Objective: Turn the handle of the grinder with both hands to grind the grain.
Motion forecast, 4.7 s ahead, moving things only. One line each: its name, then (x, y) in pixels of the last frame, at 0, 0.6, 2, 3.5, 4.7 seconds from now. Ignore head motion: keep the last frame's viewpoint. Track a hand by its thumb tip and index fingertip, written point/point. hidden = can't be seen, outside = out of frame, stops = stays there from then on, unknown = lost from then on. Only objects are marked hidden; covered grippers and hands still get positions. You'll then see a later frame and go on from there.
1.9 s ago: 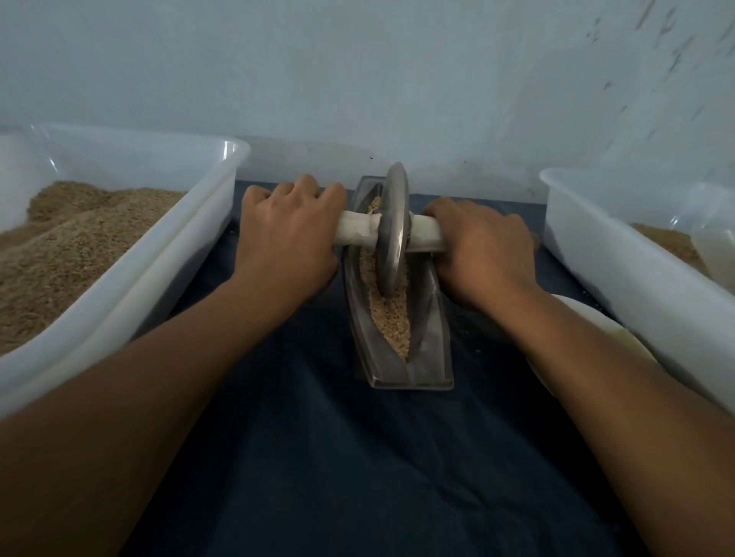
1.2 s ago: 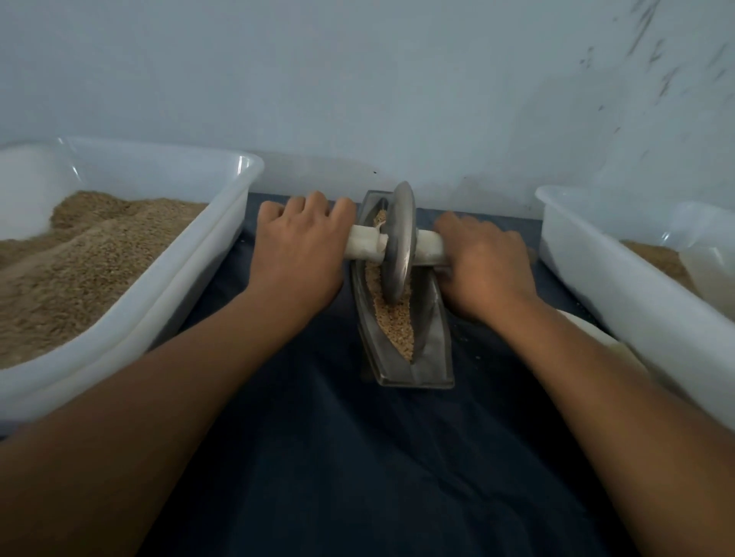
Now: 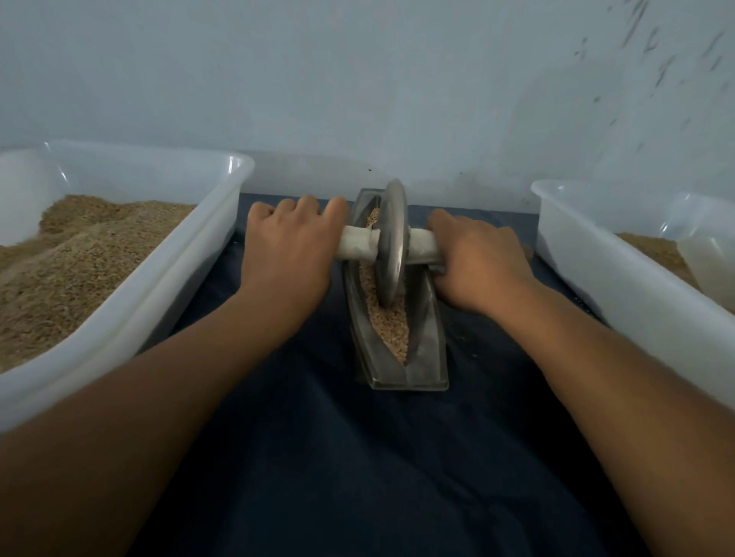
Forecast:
metal grinding wheel with white-wrapped handle: (392, 245) (392, 220) (396, 257) (388, 219) (392, 260)
left hand: (306, 250)/(327, 223) (318, 213)/(329, 199) (322, 262)/(322, 239) (319, 218)/(326, 207) (326, 270)/(316, 245)
right hand: (424, 262)/(435, 239) (422, 243)/(422, 229) (438, 266)/(442, 250) (418, 233)/(415, 211) (442, 266)/(449, 255)

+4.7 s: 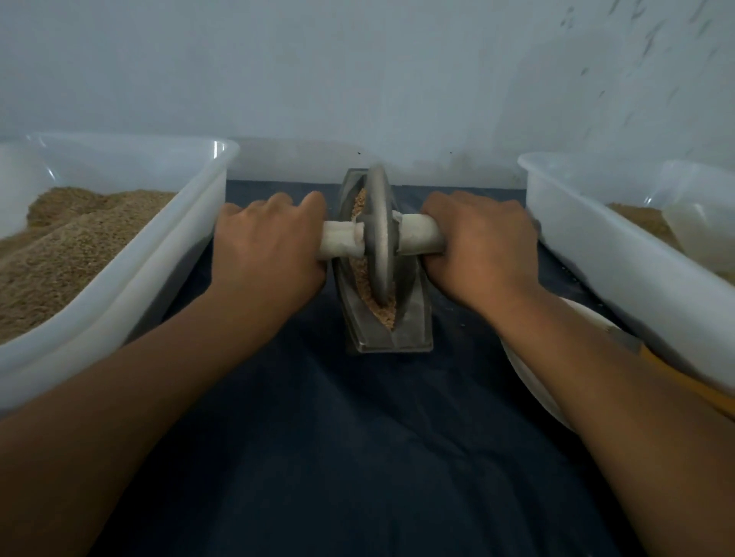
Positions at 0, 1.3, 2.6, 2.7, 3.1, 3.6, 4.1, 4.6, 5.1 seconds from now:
metal grinding wheel with white-wrapped handle: (379, 235) (380, 204) (378, 209) (376, 204) (377, 194) (382, 211) (384, 233) (394, 240) (383, 226)
left hand: (315, 248)/(304, 223) (316, 200)/(310, 191) (317, 214)/(313, 198) (318, 209)/(314, 192) (314, 201)/(316, 183) (315, 211)/(313, 193) (309, 243)/(307, 221) (314, 245)/(312, 222) (318, 235)/(313, 211)
right hand: (429, 240)/(436, 228) (417, 215)/(414, 202) (418, 223)/(420, 199) (410, 219)/(411, 192) (407, 209)/(398, 182) (417, 222)/(418, 212) (424, 239)/(425, 228) (422, 262)/(422, 242) (422, 239)/(413, 213)

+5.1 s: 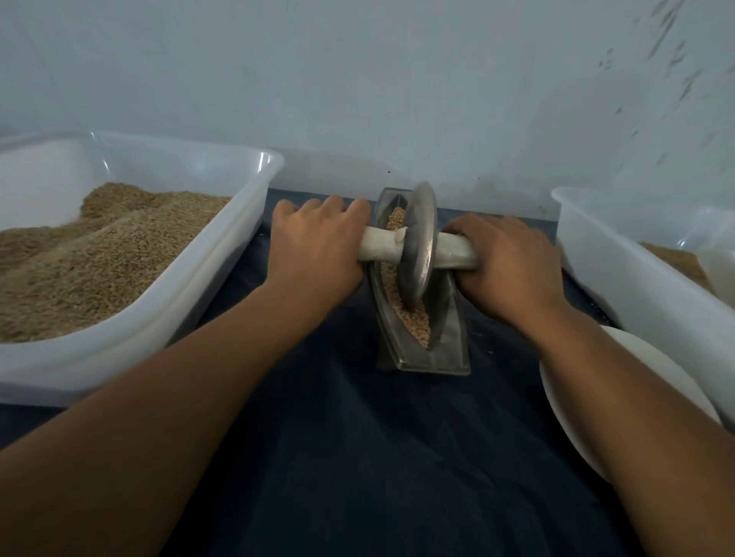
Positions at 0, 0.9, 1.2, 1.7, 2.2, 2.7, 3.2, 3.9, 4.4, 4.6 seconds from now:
metal grinding wheel with white-wrapped handle: (418, 247) (413, 246) (412, 247) (413, 247) (412, 247) (422, 251) (416, 241) (408, 215) (411, 229) (414, 237)
white plate: (626, 402) (626, 402) (630, 417) (559, 324) (550, 315) stops
brush with orange handle: (602, 399) (602, 399) (673, 428) (596, 348) (602, 353) stops
left hand: (354, 250)/(352, 226) (350, 253)/(346, 231) (352, 253)/(346, 231) (351, 252)/(346, 231) (354, 252)/(347, 230) (347, 251)/(350, 229) (346, 237)/(353, 213) (347, 215)/(353, 197) (349, 232)/(350, 211) (354, 238)/(352, 219)
right hand: (454, 263)/(447, 237) (568, 283)/(559, 285) (553, 330)/(531, 324) (535, 274)/(516, 255) (543, 197)/(521, 191) (472, 283)/(459, 250) (448, 262)/(459, 235) (446, 228)/(443, 211) (449, 245)/(452, 234) (451, 254)/(459, 242)

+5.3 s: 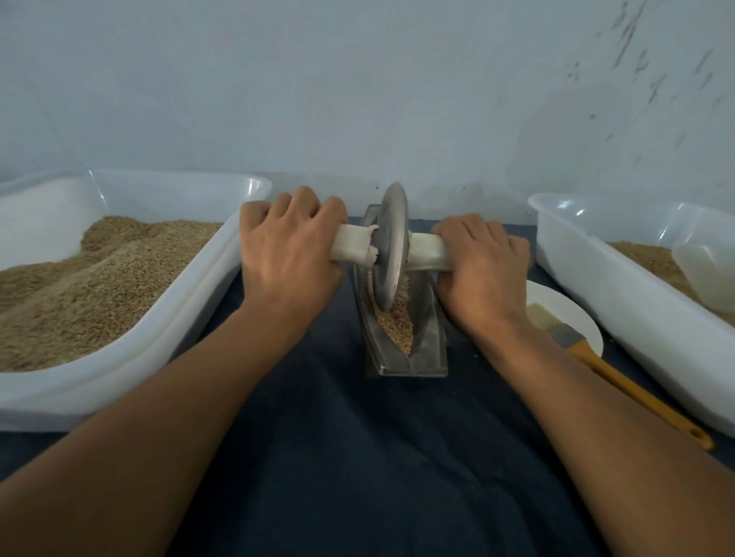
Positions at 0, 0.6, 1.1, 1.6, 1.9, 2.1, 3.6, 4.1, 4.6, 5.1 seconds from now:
metal grinding wheel with white-wrapped handle: (390, 247) (393, 260) (398, 260) (408, 249) (406, 257) (403, 259) (397, 238) (393, 231) (398, 247) (404, 268)
left hand: (311, 248)/(326, 227) (324, 268)/(333, 249) (329, 265)/(338, 247) (326, 249)/(339, 228) (331, 262)/(342, 242) (326, 266)/(340, 247) (338, 245)/(344, 231) (333, 235)/(342, 223) (333, 243)/(338, 230) (337, 271)/(347, 252)
right hand: (449, 260)/(443, 242) (458, 276)/(441, 252) (466, 272)/(443, 245) (471, 269)/(456, 241) (467, 273)/(452, 254) (469, 279)/(453, 263) (435, 255)/(428, 240) (426, 253)/(421, 238) (436, 264)/(439, 252) (438, 280)/(452, 267)

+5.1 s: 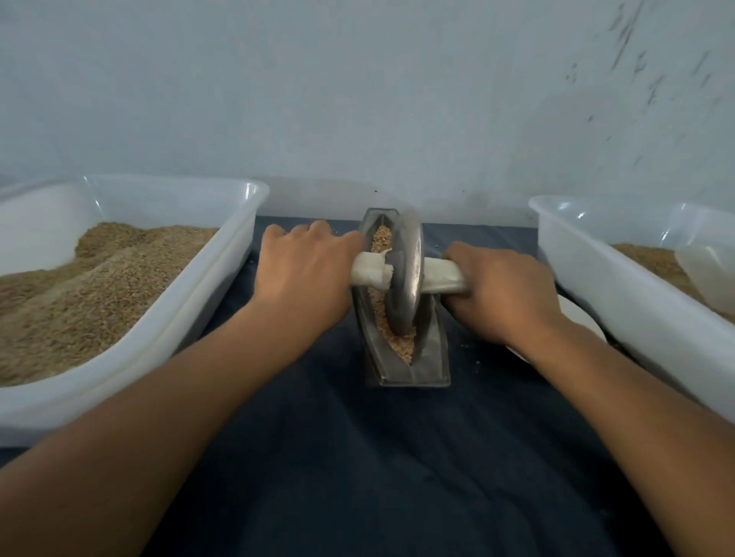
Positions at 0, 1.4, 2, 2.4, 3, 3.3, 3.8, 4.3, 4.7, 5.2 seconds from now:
metal grinding wheel with white-wrapped handle: (404, 273) (397, 239) (400, 264) (393, 280) (404, 271) (400, 257) (397, 243) (395, 242) (396, 229) (398, 241)
left hand: (336, 277)/(345, 258) (335, 244)/(341, 222) (332, 272)/(336, 246) (316, 293)/(315, 278) (336, 275)/(339, 249) (336, 257)/(342, 226) (338, 243)/(346, 219) (333, 236)/(347, 191) (325, 218)/(344, 179) (329, 231)/(339, 226)
right hand: (439, 286)/(453, 272) (431, 260)/(432, 251) (437, 281)/(438, 261) (444, 277)/(445, 260) (433, 279)/(435, 257) (434, 273)/(427, 241) (425, 258)/(418, 230) (432, 253)/(440, 250) (433, 238)/(436, 224) (427, 261)/(433, 242)

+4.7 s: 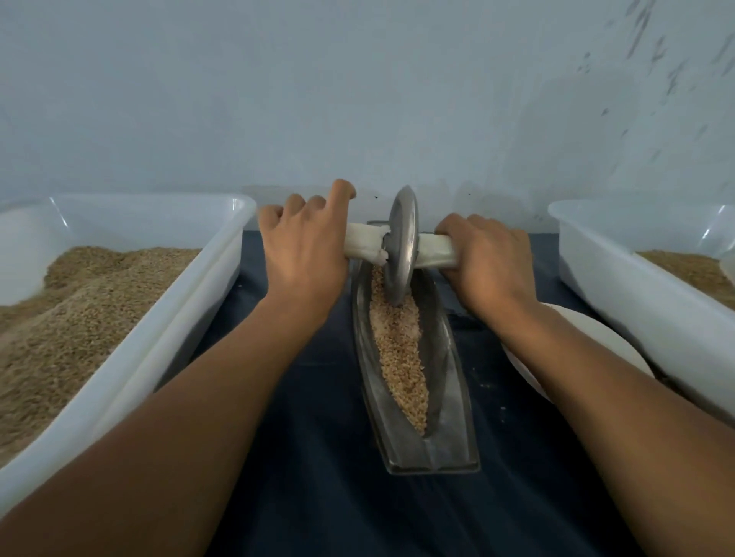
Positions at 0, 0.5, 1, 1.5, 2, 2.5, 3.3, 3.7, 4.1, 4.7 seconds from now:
metal grinding wheel with white-wrapped handle: (401, 247) (404, 260) (404, 284) (412, 308) (400, 309) (398, 286) (393, 259) (401, 278) (401, 298) (412, 312)
left hand: (321, 238)/(341, 193) (325, 252)/(336, 247) (326, 284)/(328, 277) (337, 310)/(324, 298) (332, 321)/(322, 293) (337, 294)/(341, 254) (329, 267)/(339, 241) (331, 278)/(339, 263) (324, 311)/(329, 286) (335, 326)/(335, 296)
right hand: (443, 255)/(446, 239) (437, 281)/(443, 259) (445, 320)/(446, 266) (468, 328)/(469, 300) (466, 324)/(451, 282) (442, 298)/(430, 262) (436, 260)/(422, 236) (446, 282)/(439, 259) (455, 307)/(445, 280) (465, 324)/(455, 296)

